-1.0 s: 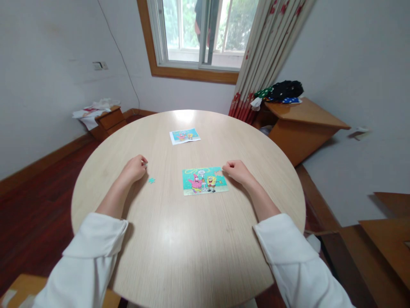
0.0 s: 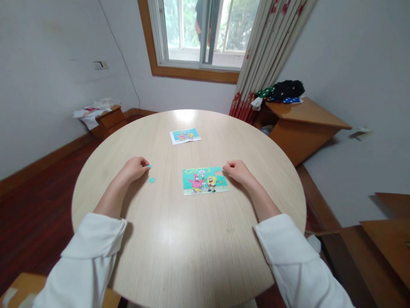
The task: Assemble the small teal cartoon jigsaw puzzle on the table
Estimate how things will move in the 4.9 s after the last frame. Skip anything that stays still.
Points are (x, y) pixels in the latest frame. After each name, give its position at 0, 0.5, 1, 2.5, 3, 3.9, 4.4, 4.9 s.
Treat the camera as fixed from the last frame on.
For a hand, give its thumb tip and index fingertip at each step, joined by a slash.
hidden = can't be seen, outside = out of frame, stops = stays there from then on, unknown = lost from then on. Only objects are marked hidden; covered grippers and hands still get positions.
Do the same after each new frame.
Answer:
small teal puzzle piece: (152, 181) (152, 181) (152, 181) (157, 173) (204, 166) (218, 167) (218, 170) (218, 171)
right hand: (225, 169)/(229, 172) (224, 169)/(229, 172) (225, 170)/(230, 172) (224, 168)/(229, 172) (205, 168)/(203, 169) (218, 169)/(217, 169) stops

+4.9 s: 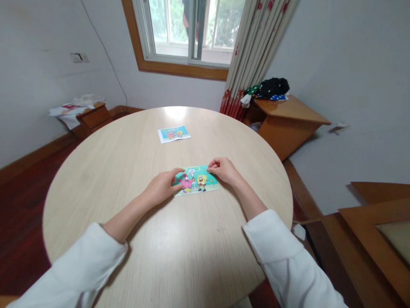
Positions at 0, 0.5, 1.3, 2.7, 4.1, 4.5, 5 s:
left hand: (185, 185)/(185, 173) (185, 185)/(185, 173) (184, 184)/(185, 173) (172, 159)/(187, 167) (187, 181)/(186, 174) (189, 190)/(187, 172) (190, 189)/(186, 171)
right hand: (207, 170)/(208, 169) (207, 170)/(210, 170) (208, 169)/(212, 169) (175, 184)/(172, 186) (211, 165)/(212, 163) (210, 169)/(210, 168) (211, 170)/(210, 169)

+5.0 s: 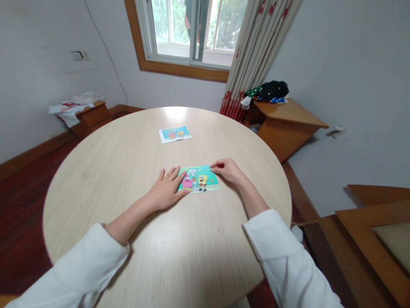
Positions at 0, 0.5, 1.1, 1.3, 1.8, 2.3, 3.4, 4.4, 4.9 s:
teal cartoon jigsaw puzzle: (196, 180) (196, 180) (196, 180) (192, 180) (181, 171) (177, 162) stops
left hand: (189, 189)/(186, 172) (189, 189)/(185, 172) (174, 165)/(173, 157) (180, 171)/(177, 162) (181, 173)/(176, 162) (177, 163)/(172, 154) (179, 161)/(177, 152) (175, 158)/(172, 147) (181, 163)/(178, 153)
right hand: (210, 170)/(210, 170) (212, 171)/(212, 166) (191, 173)/(198, 160) (190, 174)/(197, 162) (181, 167)/(188, 156) unknown

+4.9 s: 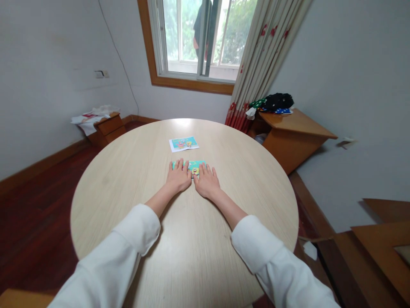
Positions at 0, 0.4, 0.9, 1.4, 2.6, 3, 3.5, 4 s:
cartoon reference picture sheet: (184, 144) (184, 144) (184, 144) (184, 144) (184, 144) (183, 143) (187, 150) (190, 157)
left hand: (190, 171)/(187, 161) (193, 171)/(190, 162) (201, 168)/(200, 162) (179, 161)/(180, 160) (147, 160)/(144, 168) (152, 163)/(149, 170) (178, 181)/(177, 171) (181, 188)/(180, 178)
right hand: (194, 174)/(200, 165) (194, 175)/(200, 165) (195, 177)/(198, 164) (194, 174)/(200, 164) (202, 147)/(197, 148) (184, 149)/(184, 151) (187, 160)/(187, 158) (192, 170)/(191, 164)

